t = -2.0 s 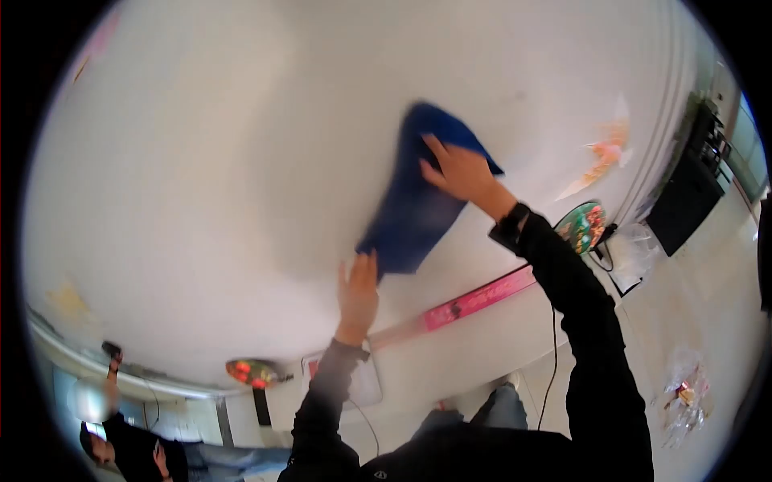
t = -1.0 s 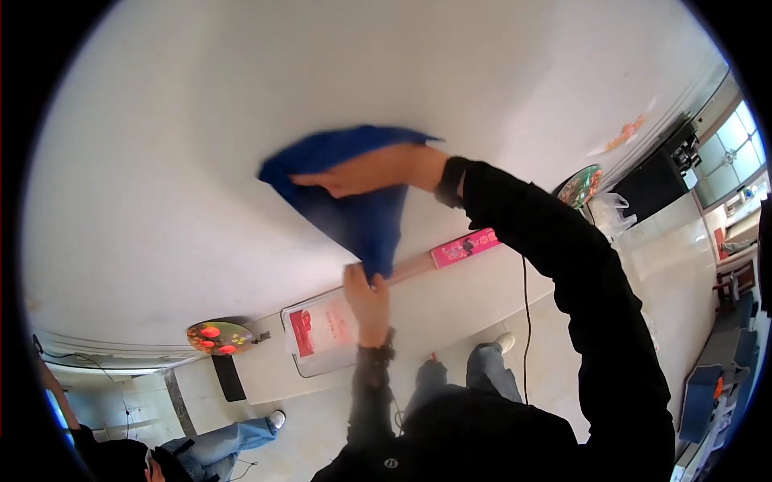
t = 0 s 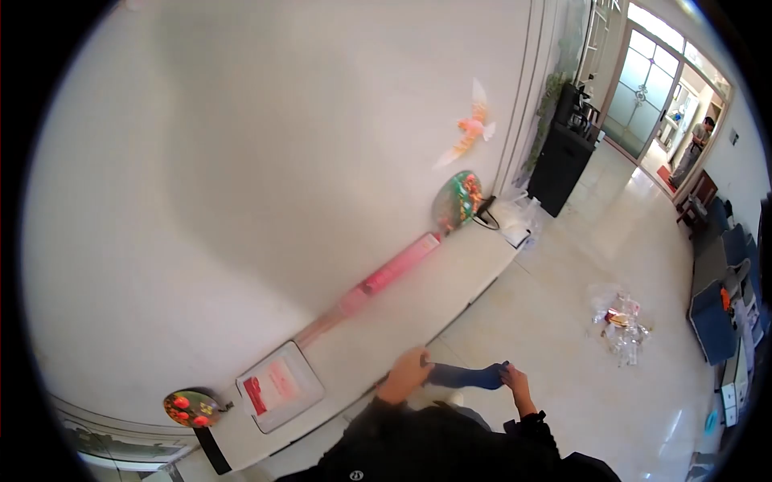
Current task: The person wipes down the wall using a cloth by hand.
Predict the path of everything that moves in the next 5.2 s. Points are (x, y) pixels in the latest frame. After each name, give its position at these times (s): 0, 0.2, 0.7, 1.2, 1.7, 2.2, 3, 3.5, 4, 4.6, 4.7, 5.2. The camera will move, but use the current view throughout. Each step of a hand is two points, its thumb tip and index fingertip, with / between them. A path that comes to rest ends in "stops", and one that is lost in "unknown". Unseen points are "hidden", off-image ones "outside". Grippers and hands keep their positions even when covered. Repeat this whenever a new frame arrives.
blue cloth: (466, 377) (488, 374) (488, 352) (487, 336) (507, 278) (501, 218) (490, 197) (479, 217) (471, 187) (432, 134) (418, 100) (355, 48)
left hand: (431, 365)/(425, 357) (455, 363)/(450, 352) (426, 350)/(426, 343) (422, 319)/(422, 314) (458, 309)/(463, 293) (487, 227)/(480, 223) (481, 196)/(482, 203) (451, 217)/(454, 230) (428, 190)/(431, 192) (412, 158)/(405, 157) (406, 132)/(397, 126) (343, 68)/(318, 53)
right hand: (506, 365)/(504, 366) (533, 377)/(523, 381) (545, 327)/(543, 322) (537, 322)/(534, 325) (556, 270)/(554, 268) (516, 202)/(511, 202) (509, 201)/(495, 187) (517, 203)/(505, 201) (508, 174)/(493, 172) (461, 118)/(451, 110) (443, 84)/(438, 73) (355, 36)/(367, 10)

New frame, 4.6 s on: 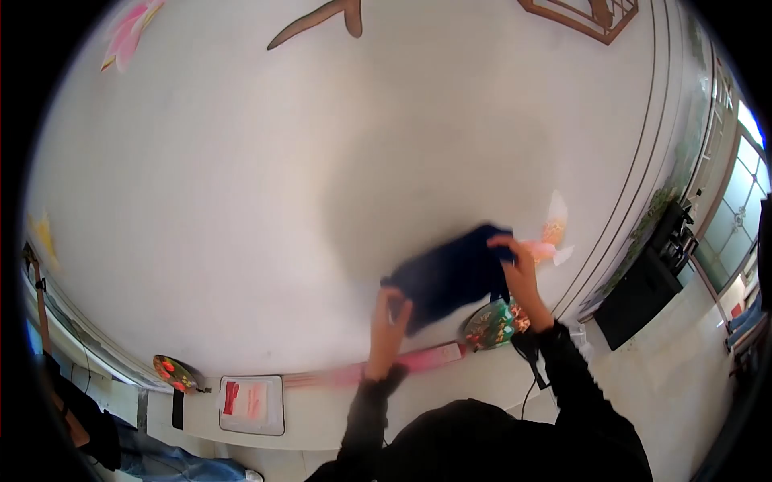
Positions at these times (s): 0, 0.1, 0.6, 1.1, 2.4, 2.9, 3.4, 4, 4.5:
blue cloth: (448, 276) (434, 229) (353, 136) (389, 226) (596, 155) (567, 251) (505, 138) (431, 264) (458, 234)
left hand: (407, 301)/(400, 296) (400, 273)/(392, 260) (339, 162)/(301, 141) (386, 269)/(356, 254) (595, 195)/(585, 171) (551, 284)/(547, 271) (479, 140)/(454, 112) (420, 289)/(395, 288) (442, 239)/(407, 228)
right hand: (502, 259)/(492, 245) (483, 209)/(479, 190) (359, 117)/(371, 77) (384, 223)/(372, 196) (609, 137)/(621, 115) (584, 248)/(593, 227) (524, 122)/(542, 94) (439, 259)/(435, 239) (493, 250)/(499, 217)

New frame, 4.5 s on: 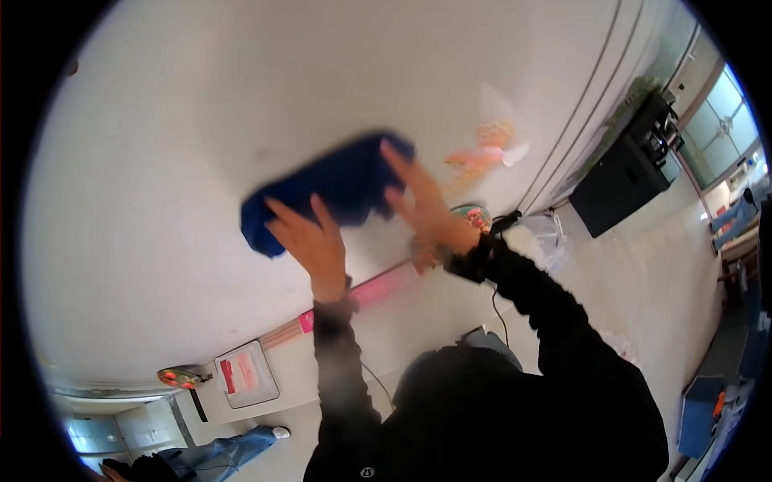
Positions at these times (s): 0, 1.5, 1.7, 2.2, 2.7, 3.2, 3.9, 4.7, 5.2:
blue cloth: (332, 187) (454, 166) (453, 86) (493, 110) (467, 187) (272, 121) (319, 257) (221, 214) (329, 270)
left hand: (316, 197)/(268, 199) (441, 174)/(439, 163) (447, 75)/(439, 38) (498, 118)/(497, 99) (448, 198)/(452, 190) (252, 175)/(205, 171) (322, 305)/(296, 297) (197, 243)/(179, 249) (303, 292)/(285, 284)
right hand: (388, 194)/(387, 147) (491, 173)/(504, 149) (505, 93)/(523, 70) (530, 107)/(553, 96) (489, 187)/(506, 168) (282, 88)/(279, 30) (320, 262)/(294, 249) (216, 203)/(209, 165) (345, 259)/(339, 252)

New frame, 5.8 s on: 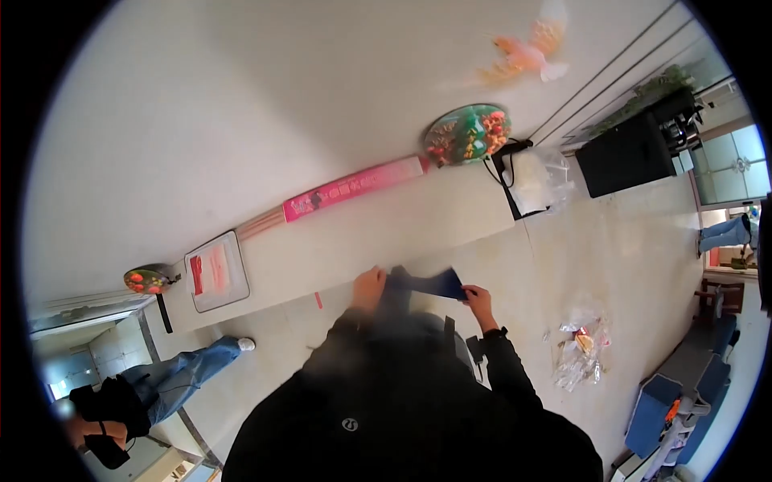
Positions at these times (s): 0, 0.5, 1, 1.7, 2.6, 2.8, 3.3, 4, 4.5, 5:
blue cloth: (426, 284) (449, 310) (406, 321) (360, 267) (353, 251) (353, 251) (368, 247) (482, 198) (426, 217) (295, 264)
left hand: (383, 269)/(379, 274) (407, 307)/(403, 305) (355, 307)/(353, 306) (315, 297)/(314, 292) (324, 321)/(323, 326) (307, 329)/(305, 321) (339, 250)/(335, 235) (482, 203)/(478, 184) (412, 228)/(403, 207) (288, 283)/(271, 272)
right hand: (465, 291)/(461, 286) (488, 341)/(487, 340) (453, 321)/(450, 322) (400, 274)/(399, 278) (377, 322)/(377, 316) (348, 299)/(347, 282) (372, 258)/(372, 239) (492, 209)/(502, 192) (431, 229)/(428, 205) (296, 270)/(286, 260)

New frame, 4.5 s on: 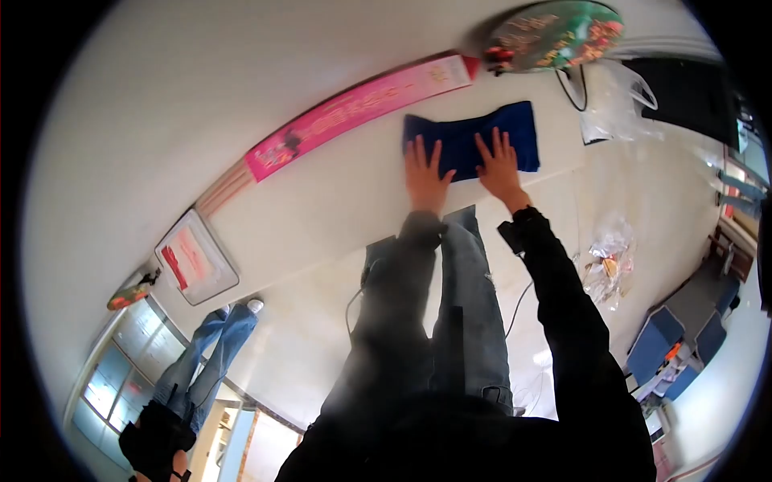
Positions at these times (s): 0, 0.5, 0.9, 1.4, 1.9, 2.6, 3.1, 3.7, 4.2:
blue cloth: (468, 145) (285, 226) (316, 229) (522, 174) (495, 184) (277, 250) (282, 256) (474, 187) (470, 194)
left hand: (454, 170)/(439, 139) (281, 258)/(257, 250) (320, 259)/(293, 253) (504, 206)/(507, 183) (455, 215)/(459, 205) (275, 298)/(270, 291) (307, 292)/(304, 290) (454, 227)/(450, 218) (427, 247)/(424, 238)
right hand: (479, 166)/(476, 132) (288, 244)/(271, 234) (336, 248)/(318, 235) (546, 193)/(543, 179) (503, 194)/(520, 165) (264, 266)/(239, 242) (269, 294)/(241, 278) (482, 197)/(452, 183) (468, 206)/(463, 170)

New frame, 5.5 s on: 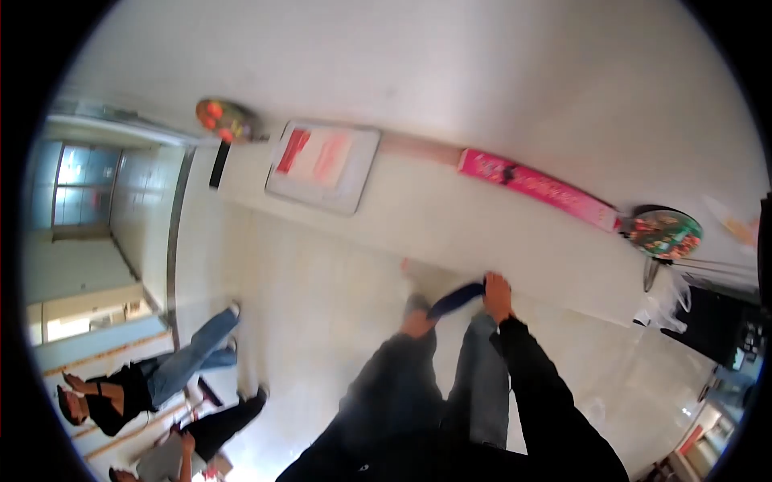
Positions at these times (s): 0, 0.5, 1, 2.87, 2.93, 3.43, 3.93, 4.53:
blue cloth: (458, 298) (546, 363) (551, 366) hidden hidden hidden hidden hidden
left hand: (437, 317)/(431, 318) (538, 357)/(529, 354) (527, 352)/(518, 346) unknown
right hand: (485, 292)/(487, 276) (548, 371)/(553, 368) (569, 387)/(571, 386) unknown

